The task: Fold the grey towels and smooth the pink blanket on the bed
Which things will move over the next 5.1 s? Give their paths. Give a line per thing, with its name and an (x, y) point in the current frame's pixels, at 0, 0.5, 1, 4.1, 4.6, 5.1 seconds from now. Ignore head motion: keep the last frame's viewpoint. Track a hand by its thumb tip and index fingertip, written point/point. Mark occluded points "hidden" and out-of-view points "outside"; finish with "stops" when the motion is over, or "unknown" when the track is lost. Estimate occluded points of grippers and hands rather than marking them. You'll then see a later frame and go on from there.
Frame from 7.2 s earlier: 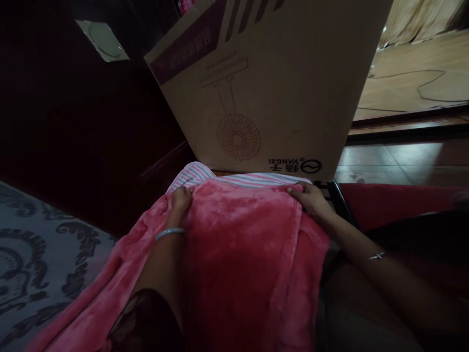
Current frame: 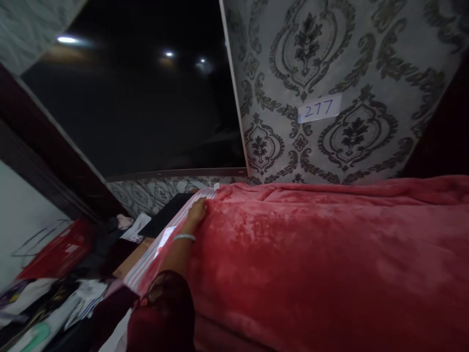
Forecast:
pink fleece blanket: (344, 269) (333, 266) (336, 273) (387, 302) (425, 308) (407, 293)
left hand: (205, 207)/(206, 198) (211, 201)/(208, 201) (209, 196)/(210, 195) (239, 239)/(240, 237) (317, 350)/(339, 322) (319, 339)/(343, 306)

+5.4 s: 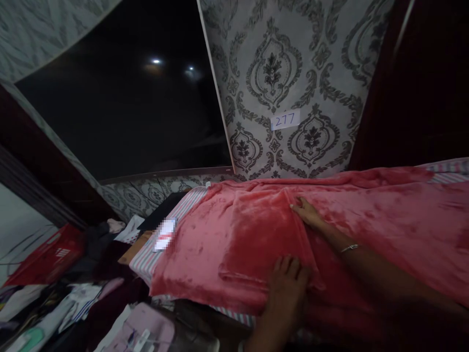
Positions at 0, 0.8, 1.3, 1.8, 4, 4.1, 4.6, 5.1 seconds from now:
pink fleece blanket: (341, 244) (347, 241) (340, 236) (328, 240) (321, 243) (322, 245) (334, 247) (345, 248)
left hand: (303, 288)/(312, 270) (301, 288)/(313, 270) (301, 277)/(306, 258) (224, 284)/(228, 255) (219, 282)/(221, 262) (218, 280)/(221, 262) (218, 278)/(221, 260) (221, 273)/(222, 256)
right hand: (290, 205)/(292, 198) (294, 221)/(297, 206) (300, 251)/(298, 228) (307, 260)/(302, 240) (280, 194)/(280, 192) (280, 191)/(281, 190) (269, 210)/(271, 198) (298, 229)/(299, 217)

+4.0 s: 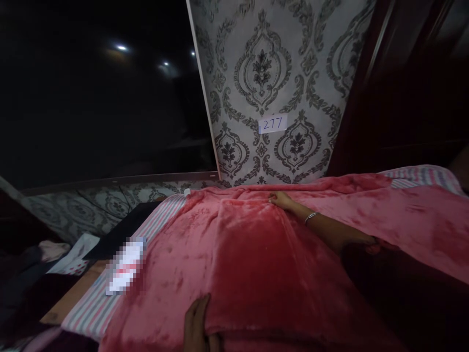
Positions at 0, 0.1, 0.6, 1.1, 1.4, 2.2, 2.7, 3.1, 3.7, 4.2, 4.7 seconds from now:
pink fleece blanket: (322, 259) (324, 261) (338, 264) (353, 265) (357, 261) (354, 259) (334, 260) (328, 254) stops
left hand: (206, 330)/(208, 299) (205, 328)/(207, 299) (205, 324)/(208, 297) (210, 318)/(210, 292) (214, 320)/(215, 290) (309, 327)/(308, 287) (260, 220)/(253, 208) (238, 211)/(229, 205) (229, 206)/(222, 201) (242, 214)/(235, 205) (232, 231)/(226, 217)
right hand: (269, 202)/(268, 200) (269, 199)/(269, 197) (260, 220)/(260, 207) (295, 243)/(293, 228) (301, 255)/(293, 230) (286, 225)/(282, 208) (268, 215)/(266, 201) (263, 222)/(263, 210) (263, 221)/(264, 209) (260, 217)/(259, 206) (262, 224)/(261, 211)

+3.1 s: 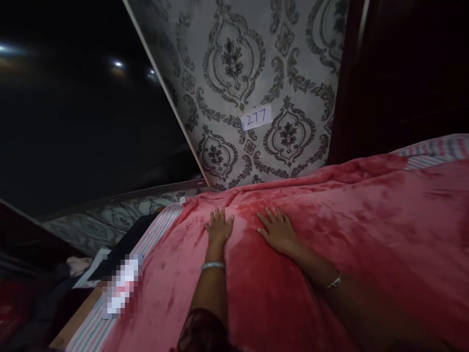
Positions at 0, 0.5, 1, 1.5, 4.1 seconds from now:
left hand: (231, 217)/(223, 210) (221, 213)/(214, 208) (236, 220)/(229, 211) (223, 242)/(217, 226) (231, 257)/(227, 239)

